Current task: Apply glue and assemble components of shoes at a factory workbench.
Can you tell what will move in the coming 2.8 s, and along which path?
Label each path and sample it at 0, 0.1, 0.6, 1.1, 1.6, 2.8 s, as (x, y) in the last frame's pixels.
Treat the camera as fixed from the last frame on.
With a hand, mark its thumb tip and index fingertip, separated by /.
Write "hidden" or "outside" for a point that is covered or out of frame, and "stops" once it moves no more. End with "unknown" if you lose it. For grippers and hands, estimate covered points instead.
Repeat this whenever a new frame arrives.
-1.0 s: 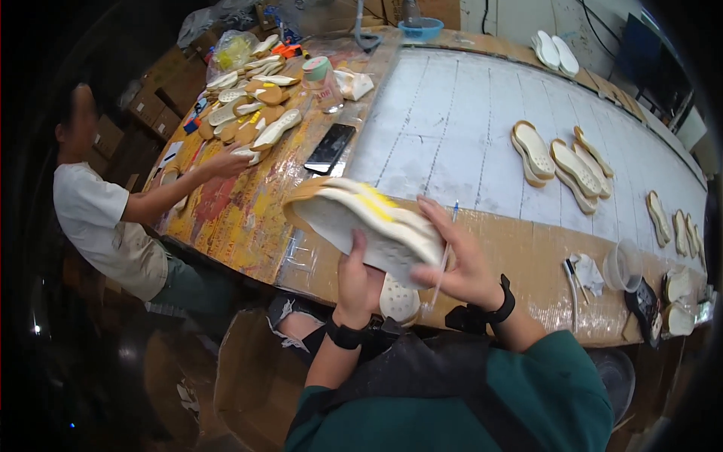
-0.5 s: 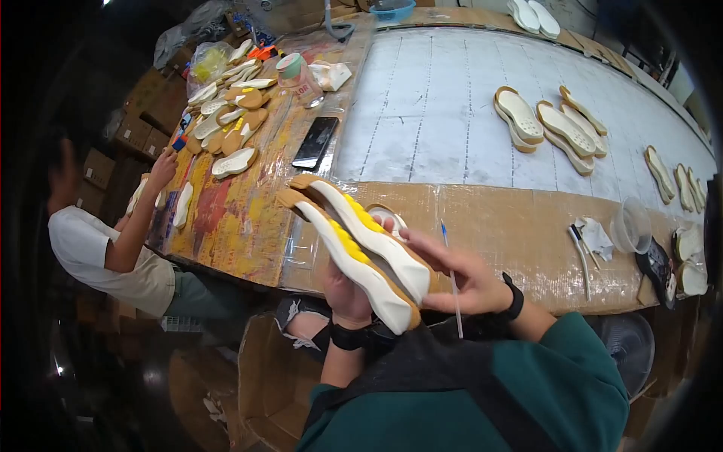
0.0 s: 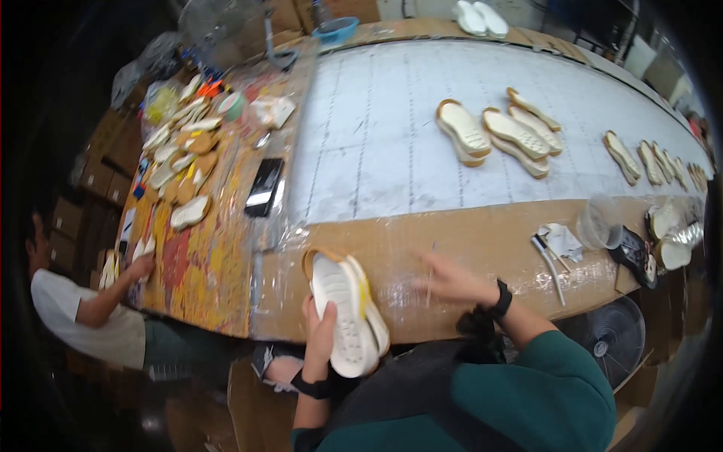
pair of white, tan and yellow soles: (345, 313) (347, 313) (354, 304) (346, 348) (346, 348) (328, 325)
pair of white, tan and yellow soles: (463, 131) (463, 131) (424, 136) (263, 292) (274, 325) (285, 342)
thin blue-tipped glue brush: (430, 275) (428, 275) (412, 275) (386, 274) (395, 326) hidden
left hand: (331, 305)/(320, 288) (333, 304)/(315, 286) (328, 300)/(301, 281) (263, 274)/(289, 241) (265, 308)/(294, 264) unknown
right hand: (418, 278)/(414, 242) (445, 193)/(452, 172) (424, 150)/(419, 152) (352, 309)/(332, 224) (372, 351)/(343, 275) (355, 301)/(346, 296)

